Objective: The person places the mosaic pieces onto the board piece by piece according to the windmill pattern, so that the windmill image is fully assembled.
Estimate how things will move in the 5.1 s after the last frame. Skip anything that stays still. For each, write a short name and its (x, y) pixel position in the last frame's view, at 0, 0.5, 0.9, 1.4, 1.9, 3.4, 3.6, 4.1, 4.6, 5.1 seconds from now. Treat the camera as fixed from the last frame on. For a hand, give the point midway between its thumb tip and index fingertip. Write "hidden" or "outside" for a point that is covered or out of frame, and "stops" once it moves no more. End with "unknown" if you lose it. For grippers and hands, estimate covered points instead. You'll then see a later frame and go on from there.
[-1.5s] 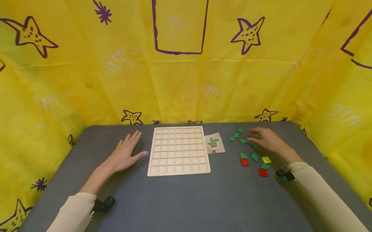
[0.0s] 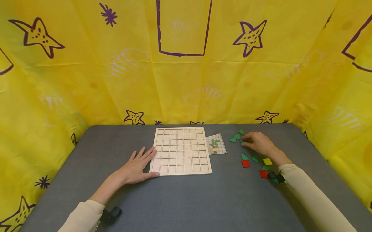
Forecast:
green quarter-circle mosaic piece: (242, 141) (243, 142) (243, 142) (241, 139) (236, 134) (208, 134) (204, 135) (194, 135) (184, 135) (181, 136)
right hand: (241, 144) (241, 143) (242, 141) (238, 137) (232, 132) (204, 132) (200, 133) (190, 133) (180, 134) (176, 134)

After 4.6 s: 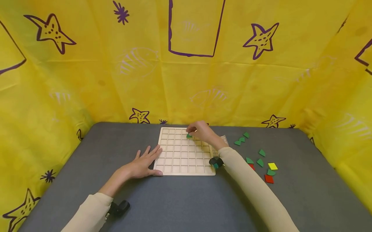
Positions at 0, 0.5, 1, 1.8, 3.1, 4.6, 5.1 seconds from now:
right hand: (185, 134) (182, 135) (181, 134) (182, 136) (204, 129) (246, 140) (256, 148)

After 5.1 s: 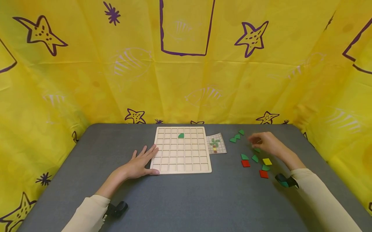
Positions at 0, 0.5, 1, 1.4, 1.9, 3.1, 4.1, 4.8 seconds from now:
green quarter-circle mosaic piece: (255, 159) (255, 159) (255, 158) (256, 157) (252, 152) (233, 139) (214, 138) (197, 138)
right hand: (250, 144) (252, 156) (251, 160) (253, 157) (251, 151) (232, 139) (210, 136) (194, 137)

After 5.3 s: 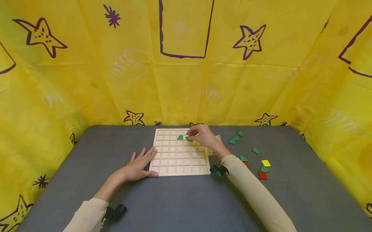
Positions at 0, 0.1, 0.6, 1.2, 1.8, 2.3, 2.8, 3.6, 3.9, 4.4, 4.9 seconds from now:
green quarter-circle mosaic piece: (189, 139) (187, 140) (182, 141) stops
right hand: (185, 138) (184, 138) (178, 139) (176, 140) (176, 141) (177, 141) (178, 141) (185, 139) (192, 138) (208, 136) (223, 137)

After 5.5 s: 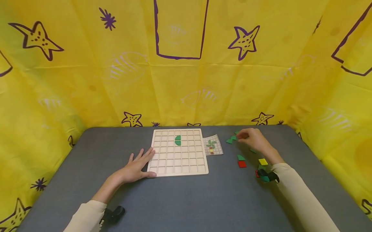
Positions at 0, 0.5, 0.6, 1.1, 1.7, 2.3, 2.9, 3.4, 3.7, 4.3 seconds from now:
green quarter-circle mosaic piece: (253, 150) (253, 150) (253, 150) (252, 149) (247, 147) (241, 146) (233, 140) (225, 139) (219, 139) (207, 140)
right hand: (237, 140) (248, 143) (249, 144) (249, 149) (246, 146) (240, 146) (233, 139) (223, 137) (217, 137) (203, 137)

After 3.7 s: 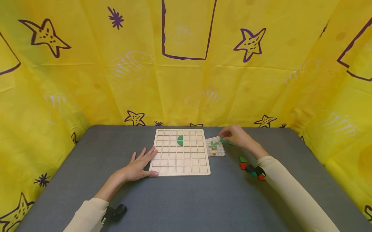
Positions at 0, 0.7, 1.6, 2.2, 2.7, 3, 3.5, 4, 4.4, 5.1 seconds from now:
green quarter-circle mosaic piece: (222, 140) (209, 141) (193, 142) (188, 143) stops
right hand: (220, 139) (206, 138) (189, 141) (183, 141) (183, 143) (184, 142) (184, 143) (186, 143) (198, 140) (218, 140)

